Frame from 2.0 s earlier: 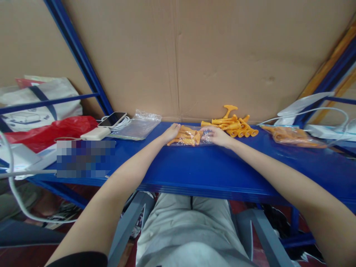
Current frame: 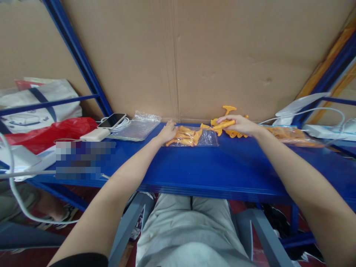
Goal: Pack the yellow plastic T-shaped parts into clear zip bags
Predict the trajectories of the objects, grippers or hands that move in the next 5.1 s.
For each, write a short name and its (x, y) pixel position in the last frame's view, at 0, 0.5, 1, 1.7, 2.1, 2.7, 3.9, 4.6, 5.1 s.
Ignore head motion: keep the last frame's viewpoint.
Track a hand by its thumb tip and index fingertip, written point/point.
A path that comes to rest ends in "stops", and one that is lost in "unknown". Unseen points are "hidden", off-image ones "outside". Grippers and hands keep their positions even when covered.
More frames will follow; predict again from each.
clear zip bag of yellow parts: (191, 137) (191, 137) (192, 137) (191, 137) (194, 137) (195, 137) (193, 142) (191, 149) (188, 150)
yellow T-shaped part: (224, 126) (224, 122) (211, 131) (202, 134) (201, 136) hidden hidden hidden hidden
left hand: (177, 127)/(178, 125) (177, 127)/(178, 125) (177, 127)/(178, 125) (179, 123)/(182, 127) (182, 123)/(186, 126) (183, 125)/(186, 127) (182, 125)/(181, 129) (185, 129)/(185, 128) (183, 129)/(184, 128)
right hand: (221, 128)/(218, 125) (230, 105)/(226, 111) (220, 124)/(219, 127) (208, 132)/(201, 132) (206, 135)/(202, 137) (200, 138)/(207, 141) (216, 124)/(221, 129) (211, 134)/(212, 132) (209, 131)/(212, 129)

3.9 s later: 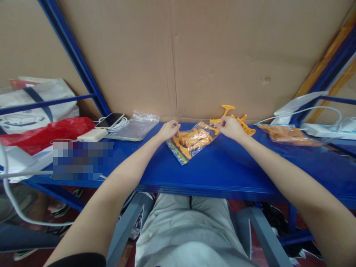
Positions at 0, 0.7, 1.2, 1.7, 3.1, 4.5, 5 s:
clear zip bag of yellow parts: (192, 142) (190, 149) (187, 150) (192, 152) (192, 150) (305, 125) hidden
left hand: (181, 125)/(180, 128) (183, 129)/(184, 128) (182, 128)/(182, 128) (183, 132)/(180, 130) (178, 132)/(180, 137) (170, 122)/(176, 124) (173, 124)/(179, 126)
right hand: (215, 123)/(219, 128) (210, 134)/(211, 132) (208, 130)/(211, 128) (208, 131)/(209, 131) (201, 131)/(213, 140) (325, 126)/(310, 122) unknown

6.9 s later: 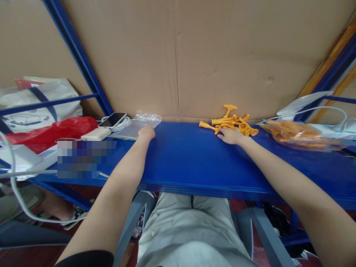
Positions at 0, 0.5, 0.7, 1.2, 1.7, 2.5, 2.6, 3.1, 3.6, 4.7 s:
clear zip bag with colorful header: (137, 126) (152, 122) (160, 120) (179, 125) (180, 126) (184, 123) (184, 121) (184, 108) (184, 123) (182, 123)
yellow T-shaped part: (209, 126) (209, 126) (209, 126) (209, 126) (213, 130) (220, 139) (220, 139) (217, 138) (211, 139) (212, 131)
right hand: (217, 134)/(217, 132) (218, 133)/(217, 131) (217, 133)/(217, 131) (213, 132)/(212, 128) (213, 127)/(213, 129) (222, 135)/(213, 132) (223, 135)/(214, 132) (223, 133)/(216, 131) (222, 138)/(217, 137) (218, 132)/(214, 132)

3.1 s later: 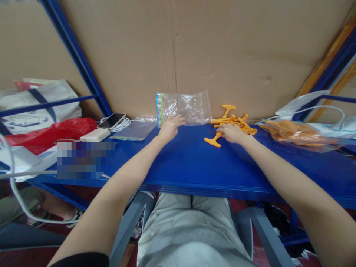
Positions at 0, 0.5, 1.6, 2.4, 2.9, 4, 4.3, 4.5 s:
clear zip bag with colorful header: (183, 108) (183, 123) (181, 123) (184, 126) (184, 127) (192, 131) (194, 131) (198, 133)
yellow T-shaped part: (216, 138) (210, 139) (211, 131) (211, 129) (204, 132) (201, 134) (202, 132) (199, 134)
left hand: (174, 127)/(186, 126) (176, 134)/(183, 135) (183, 136)/(185, 133) (187, 138)/(189, 137) (188, 138)/(191, 135) (171, 134)/(175, 130) (174, 134)/(177, 130) (178, 135)/(180, 130)
right hand: (222, 133)/(216, 132) (221, 138)/(216, 137) (217, 132)/(214, 132) (218, 130)/(216, 129) (211, 133)/(207, 130) (208, 135)/(207, 131) (209, 132)/(208, 131) (209, 137)/(206, 134)

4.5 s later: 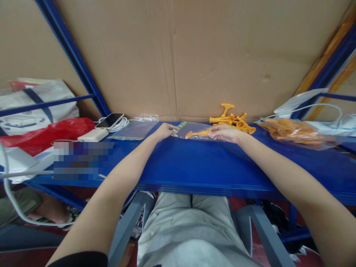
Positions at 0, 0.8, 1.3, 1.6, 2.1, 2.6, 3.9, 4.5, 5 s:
clear zip bag with colorful header: (197, 132) (200, 135) (198, 134) (198, 134) (192, 132) (182, 130) (184, 133) (188, 135) (193, 136)
yellow T-shaped part: (198, 133) (193, 134) (189, 135) (189, 135) (182, 137) (175, 134) (178, 136) (182, 139) (187, 141)
yellow T-shaped part: hidden hidden hidden hidden hidden (225, 128) (208, 129) (203, 136) (201, 136)
left hand: (176, 134)/(179, 130) (180, 135)/(182, 131) (180, 132)/(181, 130) (182, 131)/(182, 129) (175, 128)/(176, 123) (168, 127)/(167, 118) (177, 130)/(178, 127) (183, 133)/(185, 129) (189, 135)/(191, 130)
right hand: (208, 136)/(204, 133) (201, 137)/(198, 134) (199, 138)/(195, 133) (198, 139)/(196, 136) (204, 135)/(200, 135) (223, 132)/(225, 129) (214, 125)/(214, 123) (207, 138)/(206, 140) (201, 140)/(198, 135)

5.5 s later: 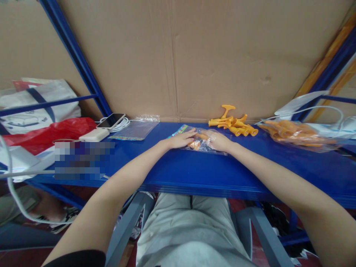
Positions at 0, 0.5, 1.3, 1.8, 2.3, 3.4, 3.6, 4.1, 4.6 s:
clear zip bag with colorful header: (199, 140) (202, 142) (198, 138) (198, 137) (198, 138) (196, 137) (194, 133) (185, 131) (186, 131)
yellow T-shaped part: (192, 145) (192, 144) (190, 142) (188, 141) (189, 141) (187, 139) (187, 139) (178, 136) (178, 136)
yellow T-shaped part: (199, 136) (197, 136) (194, 133) (194, 133) (193, 133) (192, 132) (189, 131) (181, 129) (181, 129)
left hand: (193, 140)/(197, 133) (185, 132)/(189, 125) (181, 134)/(186, 132) stops

